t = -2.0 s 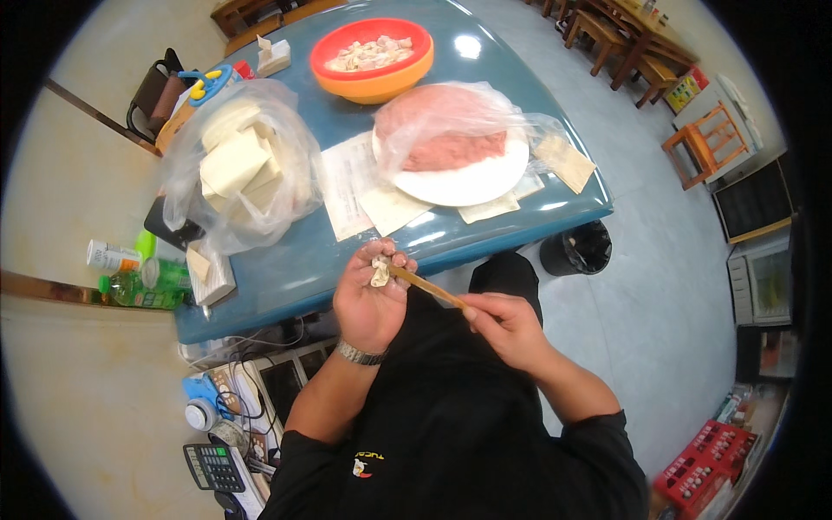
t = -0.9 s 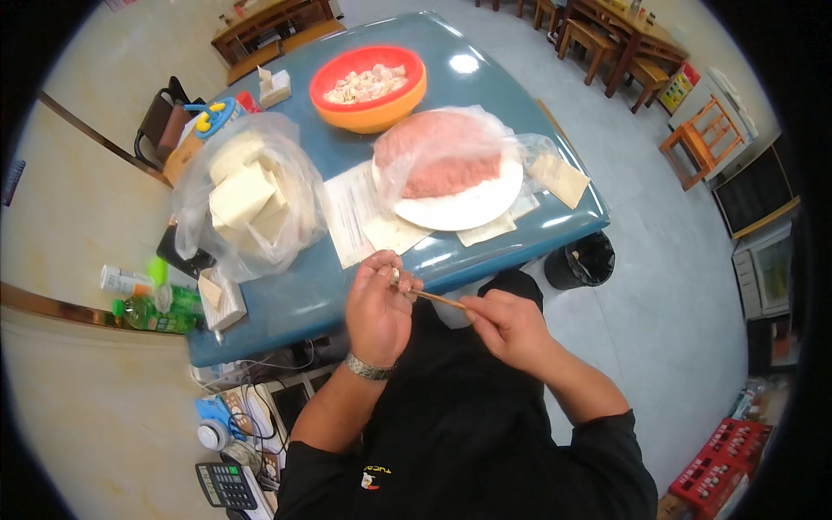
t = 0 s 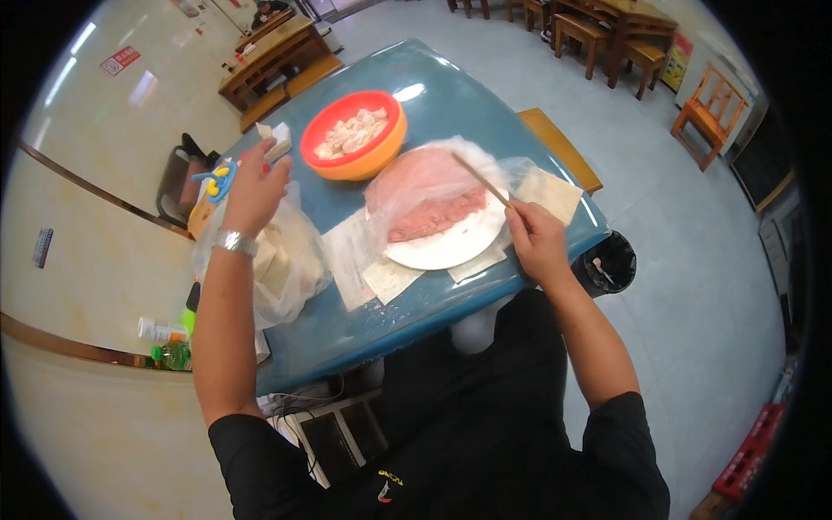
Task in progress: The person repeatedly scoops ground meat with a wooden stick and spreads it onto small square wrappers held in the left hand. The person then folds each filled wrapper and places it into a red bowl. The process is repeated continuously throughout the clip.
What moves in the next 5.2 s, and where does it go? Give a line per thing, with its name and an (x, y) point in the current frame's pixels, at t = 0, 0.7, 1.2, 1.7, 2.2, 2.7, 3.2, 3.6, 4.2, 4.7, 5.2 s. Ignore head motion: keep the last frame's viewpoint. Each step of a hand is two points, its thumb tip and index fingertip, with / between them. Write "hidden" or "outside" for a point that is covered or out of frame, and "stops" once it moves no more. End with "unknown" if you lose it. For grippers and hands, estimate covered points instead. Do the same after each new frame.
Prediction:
flat wooden stick: (481, 179) (380, 127) (419, 156) (458, 188) (488, 191) (471, 205) (470, 216) (462, 240) (454, 253) (429, 307) (443, 297)
square wonton wrapper: hidden (262, 243) (261, 244) (228, 255) (390, 310) (379, 292) (385, 293) (386, 294) (417, 292) (412, 299) (399, 307)
left hand: (287, 160)/(275, 146) (265, 267)/(255, 256) (263, 256)/(260, 256) (195, 264)/(207, 242) (363, 296)/(367, 274) (353, 289)/(359, 267) (356, 288)/(369, 266) (358, 288)/(374, 266) (396, 279)/(399, 259) (384, 288)/(398, 269) (363, 300)/(386, 272)
right hand: (510, 213)/(510, 206) (421, 144)/(416, 139) (392, 160)/(391, 158) (489, 220)/(487, 212) (511, 236)/(504, 228) (511, 204)/(482, 202) (515, 210)/(487, 207) (509, 245)/(494, 240) (491, 264)/(484, 256) (472, 344)/(456, 313) (478, 322)/(465, 314)

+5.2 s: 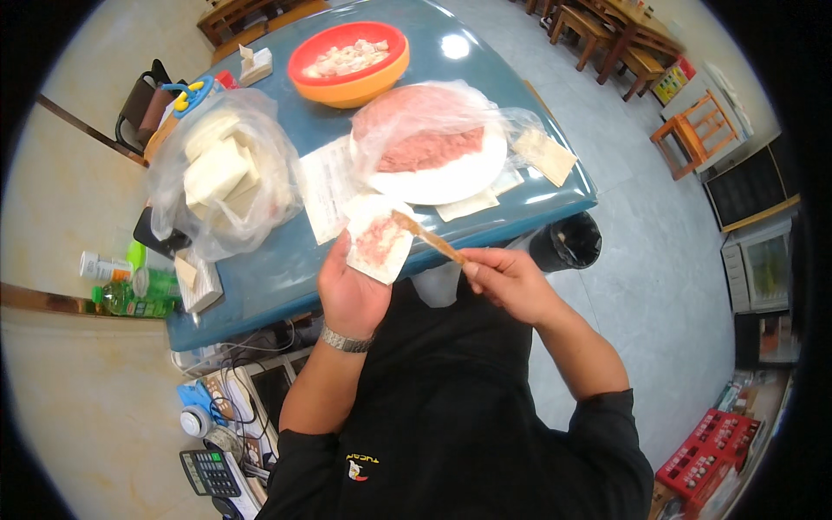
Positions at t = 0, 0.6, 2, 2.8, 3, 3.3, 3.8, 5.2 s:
flat wooden stick: (429, 237) (423, 221) (393, 282) (442, 158) (464, 163) (397, 277) (401, 268) (414, 270)
square wonton wrapper: (378, 243) (378, 247) (366, 239) (350, 244) (337, 240) (340, 230) (339, 230) (333, 278)
left hand: (340, 231)/(368, 204) (343, 241)/(372, 214) (326, 228)/(357, 199) (308, 231)/(333, 208) (298, 231)/(329, 205) (304, 231)/(328, 196) (298, 234)/(323, 199) (294, 272)/(323, 239)
right hand: (465, 268)/(449, 259) (458, 251)/(445, 239) (448, 309)/(431, 284) (486, 190)/(472, 168) (498, 200)/(485, 179) (448, 296)/(432, 287) (447, 289)/(434, 278) (459, 283)/(454, 270)

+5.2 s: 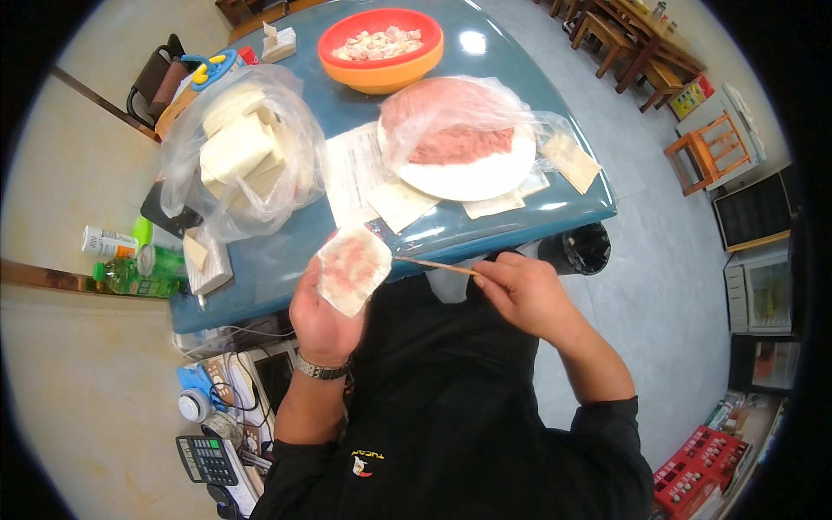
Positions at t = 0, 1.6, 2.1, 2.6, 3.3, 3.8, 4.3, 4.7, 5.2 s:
flat wooden stick: (435, 265) (431, 291) (425, 294) (429, 290) (504, 135) (499, 140) stops
square wonton wrapper: (352, 268) (386, 267) (379, 266) (384, 266) hidden hidden hidden hidden hidden
square wonton wrapper: hidden hidden hidden hidden hidden hidden (248, 140) (250, 138) (205, 138)
left hand: (312, 259)/(343, 227) (383, 262)/(391, 248) (373, 268)/(379, 245) (377, 259)/(378, 244) (363, 42)/(365, 36) (299, 58)/(299, 48) (259, 158)/(248, 149) (253, 154)/(248, 153) (177, 127)/(192, 119)
right hand: (480, 282)/(476, 268) (468, 313)/(464, 300) (464, 317)/(458, 307) (457, 308)/(454, 297) (525, 174)/(525, 169) stops

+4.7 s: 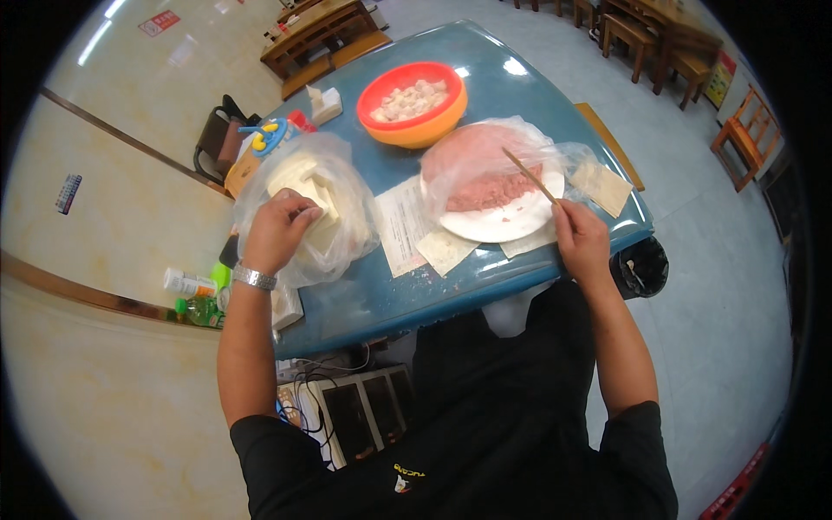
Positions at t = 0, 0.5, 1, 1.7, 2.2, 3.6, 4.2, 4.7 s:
flat wooden stick: (530, 175) (526, 175) (529, 176) (537, 187) (526, 187) (525, 230) (484, 298) (491, 285)
square wonton wrapper: (309, 199) (271, 200) (484, 311) (429, 309) (446, 312) (492, 263) (474, 271) (460, 275)
left hand: (314, 213)/(309, 212) (245, 192)/(257, 184) (457, 285)/(465, 272) (394, 300)/(408, 281) (412, 305)/(428, 281) (472, 243)/(478, 226) (445, 260)/(460, 240) (424, 264)/(445, 240)
right hand: (555, 209)/(557, 204) (553, 210)/(555, 204) (555, 213)/(555, 205) (576, 186)/(556, 181) (562, 192)/(543, 188) (572, 251)/(561, 239) (526, 336)/(512, 309) (536, 321)/(523, 296)

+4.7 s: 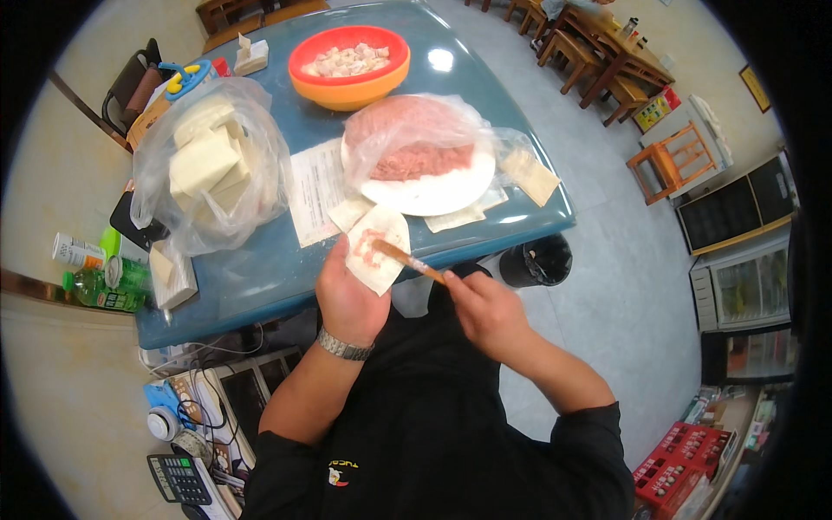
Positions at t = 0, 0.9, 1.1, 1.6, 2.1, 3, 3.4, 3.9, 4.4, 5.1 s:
flat wooden stick: (411, 261) (446, 214) (453, 201) (444, 178) (438, 184) (415, 252) (386, 289) (398, 270) (400, 250) (399, 278)
square wonton wrapper: (377, 248) (345, 245) (343, 259) (355, 278) (365, 283) (365, 273) (354, 257) (356, 265) (365, 269) (334, 256)
left hand: (340, 234)/(363, 209) (300, 235)/(323, 207) (305, 248)/(331, 224) (318, 265)/(344, 247) (331, 267)/(358, 252) (328, 258)/(354, 238) (316, 246)/(341, 220) (316, 252)/(343, 224) (325, 255)/(356, 230) (292, 248)/(328, 219)
right hand: (458, 301)/(446, 275) (474, 255)/(462, 242) (493, 223)/(486, 213) (498, 194)/(477, 178) (493, 200)/(470, 183) (467, 270)/(452, 253) (449, 310)/(428, 290) (443, 295)/(430, 282) (437, 280)/(427, 266) (447, 310)/(433, 286)

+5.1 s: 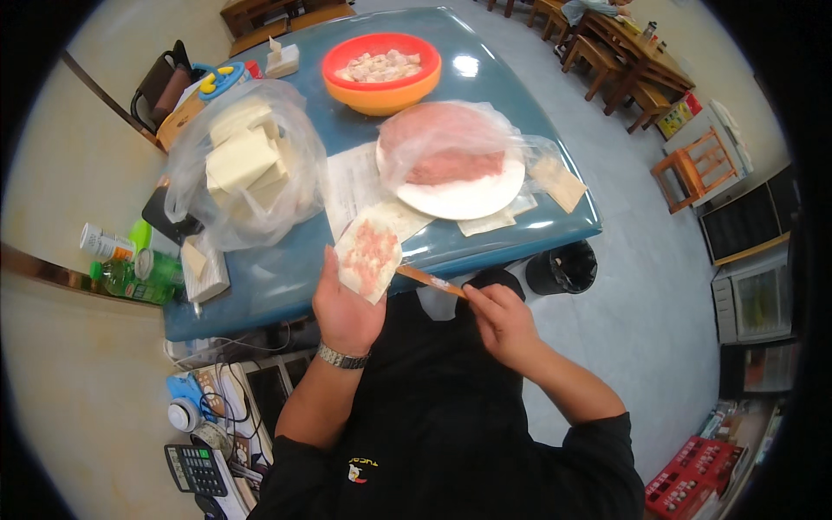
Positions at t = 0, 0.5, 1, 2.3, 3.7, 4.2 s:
flat wooden stick: (430, 279) (416, 303) (422, 294) (433, 302) (423, 308) (416, 302)
square wonton wrapper: (368, 256) (372, 255) (388, 259) (369, 285) (387, 281) (386, 278)
left hand: (327, 246)/(363, 220) (335, 260)/(358, 221) (338, 249)/(371, 219) (378, 276)/(375, 249) (376, 279)/(382, 266) (375, 267)/(388, 252)
right hand: (476, 312)/(463, 288) (459, 327)/(447, 313) (461, 316)/(449, 312) (472, 322)/(469, 309) (461, 328)/(457, 319) (454, 323)/(452, 313)

